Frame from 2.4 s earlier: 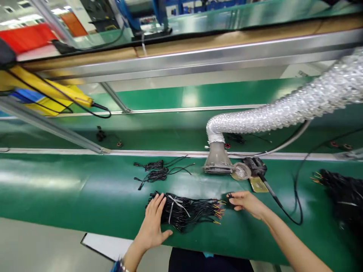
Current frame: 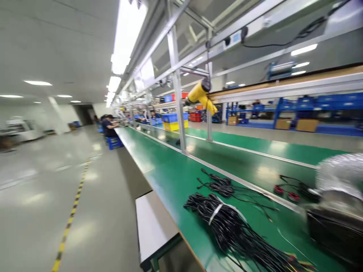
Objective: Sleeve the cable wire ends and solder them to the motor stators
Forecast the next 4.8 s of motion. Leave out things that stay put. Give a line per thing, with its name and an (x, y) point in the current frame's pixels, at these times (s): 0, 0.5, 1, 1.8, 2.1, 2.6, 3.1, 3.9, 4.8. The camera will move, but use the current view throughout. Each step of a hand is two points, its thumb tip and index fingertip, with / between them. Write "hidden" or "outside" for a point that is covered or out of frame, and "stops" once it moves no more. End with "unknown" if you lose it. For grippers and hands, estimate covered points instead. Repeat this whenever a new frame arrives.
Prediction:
black cable with colored wire ends: hidden hidden hidden hidden (278, 268) (277, 268) outside outside outside

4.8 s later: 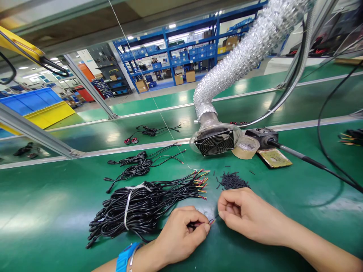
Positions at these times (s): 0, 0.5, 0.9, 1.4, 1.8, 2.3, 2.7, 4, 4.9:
left hand: (207, 227)/(211, 232) (206, 226)/(209, 230) (207, 221)/(206, 228) (206, 223)/(206, 232) (206, 222)/(207, 229) (206, 227)/(201, 232) (204, 225)/(202, 223) (204, 226)/(209, 226) (205, 228)/(210, 229)
right hand: (226, 217)/(230, 222) (224, 220)/(227, 226) (215, 207)/(217, 207) (209, 210)/(210, 212) (211, 212)/(209, 215) (211, 223)/(207, 228) (236, 178)/(238, 181) (216, 207)/(216, 208) (214, 213)/(213, 214)

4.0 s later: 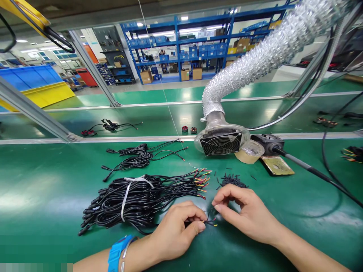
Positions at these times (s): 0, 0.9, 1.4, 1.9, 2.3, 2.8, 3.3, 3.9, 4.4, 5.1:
black cable with colored wire ends: (194, 222) (194, 224) (192, 223) (204, 234) stops
left hand: (203, 225)/(207, 226) (204, 228)/(208, 228) (205, 224)/(201, 228) (204, 224)/(200, 229) (196, 215)/(200, 219) (198, 210)/(197, 215) (198, 215)/(199, 218) (198, 220)/(198, 219) (197, 216)/(198, 217) (199, 220)/(199, 218)
right hand: (218, 208)/(217, 209) (215, 214)/(214, 215) (216, 226)/(209, 226) (243, 243)/(233, 236) (259, 221)/(263, 232) (209, 208)/(203, 202) (211, 212)/(202, 205) (229, 188)/(228, 186) (211, 208)/(209, 212) (205, 216)/(205, 221)

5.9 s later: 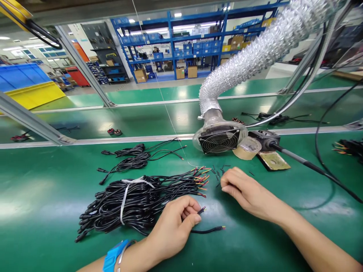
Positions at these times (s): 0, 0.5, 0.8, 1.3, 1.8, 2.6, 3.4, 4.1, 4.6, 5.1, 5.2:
black cable with colored wire ends: (189, 216) (191, 217) (191, 219) (191, 227) (198, 251) stops
black cable with colored wire ends: hidden hidden hidden hidden hidden (203, 208) (195, 215) (197, 213) stops
left hand: (198, 216)/(200, 215) (198, 218)/(200, 219) (198, 219)/(201, 221) (201, 232)/(200, 231) (181, 196)/(183, 196) (198, 209)/(207, 213) (203, 215)/(205, 225) (207, 216)/(205, 221) (204, 218)/(204, 213) (203, 218)/(206, 218) (203, 218)/(207, 218)
right hand: (225, 187)/(227, 194) (216, 211)/(209, 205) (217, 211)/(209, 205) (217, 223)/(205, 219) (227, 192)/(222, 194) (221, 183)/(218, 188) (218, 206)/(211, 199) (233, 188)/(228, 186) (235, 190)/(235, 193) (223, 205)/(214, 207) (224, 207)/(215, 208)

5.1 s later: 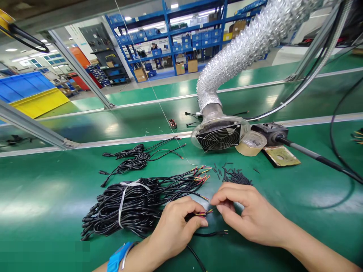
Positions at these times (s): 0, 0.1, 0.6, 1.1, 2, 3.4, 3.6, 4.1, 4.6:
black cable with colored wire ends: (193, 215) (193, 215) (193, 215) (191, 214) (193, 215) (202, 247) stops
left hand: (204, 220)/(206, 221) (203, 220)/(207, 220) (204, 221)/(200, 220) (201, 215)/(199, 219) (202, 218)/(200, 222) (202, 217)/(211, 219) (201, 217)/(207, 213) (201, 218)/(207, 223) (203, 222)/(202, 225)
right hand: (223, 208)/(214, 209) (224, 210)/(214, 211) (235, 193)/(233, 195) (232, 192)/(237, 199) (224, 209)/(213, 205) (239, 190)/(235, 193) (234, 193)/(236, 202) (214, 211)/(207, 212) (218, 213)/(207, 205)

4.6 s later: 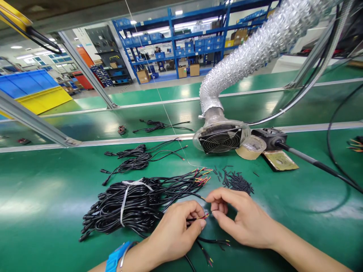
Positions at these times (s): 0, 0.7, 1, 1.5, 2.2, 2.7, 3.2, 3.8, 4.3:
left hand: (203, 223)/(203, 225) (200, 218)/(197, 219) (198, 221)/(197, 220) (200, 219)/(197, 220) (199, 218)/(198, 220) (191, 208)/(194, 211) (199, 216)/(198, 227) (201, 220)/(200, 222) (200, 221)/(201, 225)
right hand: (219, 214)/(208, 205) (226, 198)/(221, 196) (233, 191)/(234, 196) (220, 207)/(215, 212) (217, 214)/(211, 212) (209, 215)/(207, 218) (224, 193)/(220, 191) (229, 182)/(232, 188) (218, 210)/(212, 216)

